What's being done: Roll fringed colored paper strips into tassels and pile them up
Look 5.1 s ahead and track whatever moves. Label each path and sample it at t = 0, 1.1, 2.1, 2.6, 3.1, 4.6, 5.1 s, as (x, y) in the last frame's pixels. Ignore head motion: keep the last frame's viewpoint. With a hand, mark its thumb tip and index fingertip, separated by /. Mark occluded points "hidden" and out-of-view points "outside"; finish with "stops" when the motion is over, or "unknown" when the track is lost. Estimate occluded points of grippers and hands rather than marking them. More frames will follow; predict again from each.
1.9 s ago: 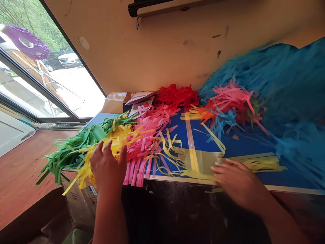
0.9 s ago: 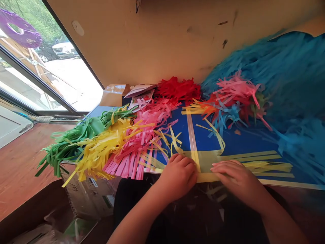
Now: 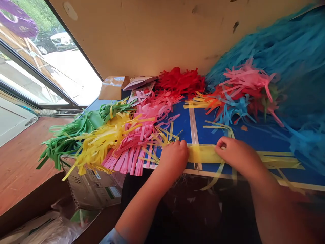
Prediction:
yellow fringed paper strip: (203, 154) (201, 152) (196, 155) (202, 153) stops
left hand: (185, 148)/(182, 150) (184, 145)/(182, 144) (186, 155)/(183, 150) (203, 164)/(200, 148) (202, 163)/(198, 149) (194, 156)/(197, 144) (194, 156)/(195, 150)
right hand: (218, 148)/(220, 152) (219, 147)/(220, 149) (202, 165)/(198, 159) (204, 165)/(199, 160) (205, 164)/(200, 159) (206, 162)/(200, 155) (207, 162)/(200, 154)

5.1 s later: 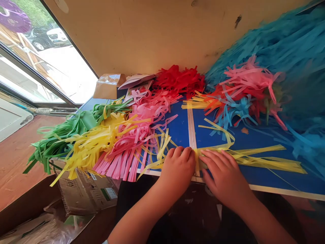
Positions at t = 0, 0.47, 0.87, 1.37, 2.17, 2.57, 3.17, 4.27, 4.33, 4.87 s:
yellow fringed paper strip: (198, 158) (197, 159) (195, 159) (194, 160) (194, 158) (196, 162) (200, 162) (205, 157) (207, 156) (205, 160)
left hand: (192, 160)/(193, 154) (189, 156)/(188, 156) (186, 157)/(186, 156) (183, 152)/(183, 153) (181, 150)/(181, 150) (185, 154)/(183, 154) (192, 154)/(192, 154) (200, 161)/(201, 155) (206, 167)/(207, 156) (210, 201)/(196, 158)
right hand: (205, 168)/(198, 159) (204, 167)/(198, 159) (204, 167)/(199, 159) (204, 167)/(200, 159) (204, 167)/(199, 160) (206, 169)/(200, 163) (209, 168)/(203, 164) (204, 166)/(203, 157) (206, 166)/(203, 157) (205, 181)/(215, 157)

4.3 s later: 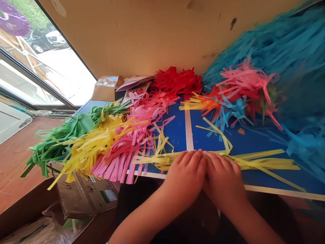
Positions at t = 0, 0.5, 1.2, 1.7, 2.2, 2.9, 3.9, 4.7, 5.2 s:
yellow fringed paper strip: (204, 157) (202, 161) (196, 162) (193, 165) (195, 169) (195, 165) (191, 164) (200, 163) (198, 169)
left hand: (202, 169)/(203, 157) (207, 203)/(193, 160) (185, 158)/(184, 148) (181, 155)/(182, 157) (182, 157)/(181, 160) (175, 159)/(173, 162) (172, 160)/(172, 163) (185, 168)/(184, 155) (191, 193)/(191, 175)
right hand: (203, 167)/(200, 158) (202, 183)/(212, 158) (207, 157)/(205, 153) (204, 157)/(201, 153) (209, 158)/(208, 161) (208, 154)/(208, 159) (204, 152)/(203, 155) unknown

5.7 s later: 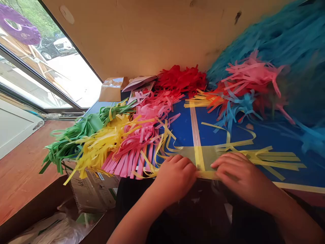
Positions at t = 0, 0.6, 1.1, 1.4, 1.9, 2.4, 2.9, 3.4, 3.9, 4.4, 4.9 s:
yellow fringed paper strip: (204, 163) (197, 155) (200, 157) (199, 156) (199, 154) (196, 150) (196, 150) (197, 151) (204, 155) (198, 154) (197, 154)
left hand: (196, 171)/(193, 171) (185, 154)/(182, 157) (184, 153)/(181, 156) (183, 151)/(180, 156) (183, 148)/(179, 151) (180, 143)/(177, 146) (180, 145)/(176, 147) (204, 163)/(188, 134) (197, 166)/(196, 151) (184, 152)/(178, 156) (186, 154)/(183, 159)
right hand: (218, 172)/(218, 178) (206, 146)/(211, 151) (214, 151)/(215, 157) (211, 147)/(214, 153) (211, 146)/(214, 151) (210, 142)/(213, 148) (212, 141)/(214, 146) (213, 149)/(213, 151) (215, 146)/(214, 148) (210, 146)/(211, 150) (205, 160)/(201, 142)

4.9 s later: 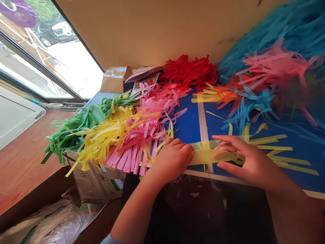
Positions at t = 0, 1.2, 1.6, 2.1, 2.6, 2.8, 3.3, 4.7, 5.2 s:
yellow fringed paper strip: (205, 152) (200, 154) (201, 154) (213, 148) (221, 155) (214, 155) (215, 154) (218, 159) (214, 159)
left hand: (194, 152)/(190, 156) (184, 149)/(182, 152) (184, 150)/(182, 152) (217, 177)/(215, 154) (224, 194)/(213, 163) (196, 173)/(191, 158) (129, 142)/(125, 130) (213, 183)/(209, 156) (205, 181)/(203, 156)
right hand: (214, 160)/(211, 140) (214, 144)/(213, 148) (213, 142)/(212, 145) (218, 142)/(216, 140) (242, 149)/(239, 148) (246, 151)/(242, 150) (246, 151)/(241, 150) (220, 188)/(228, 159) (227, 177)/(221, 166)

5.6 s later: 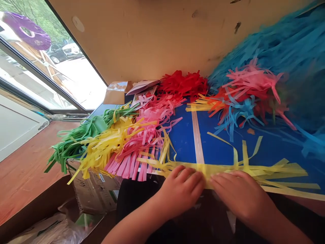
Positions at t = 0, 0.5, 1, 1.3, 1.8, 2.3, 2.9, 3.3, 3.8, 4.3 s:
yellow fringed paper strip: (206, 175) (205, 169) (203, 168) (201, 167) (207, 168) (204, 168) (203, 171) (198, 172) (197, 178) (199, 174)
left hand: (200, 186)/(203, 180) (190, 166)/(187, 171) (188, 162)/(186, 162) (178, 161)/(183, 157) (212, 204)/(201, 165) (196, 195)/(195, 164) (201, 202)/(194, 164) (196, 188)/(195, 174) (190, 182)/(189, 181) (180, 171)/(176, 173)
right hand: (222, 188)/(209, 183) (219, 163)/(225, 172) (221, 161)/(222, 163) (225, 160)/(222, 159) (223, 160)/(218, 161) (182, 212)/(187, 171) (209, 184)/(211, 163) (203, 184)/(197, 173) (210, 184)/(201, 183) (219, 170)/(220, 176)

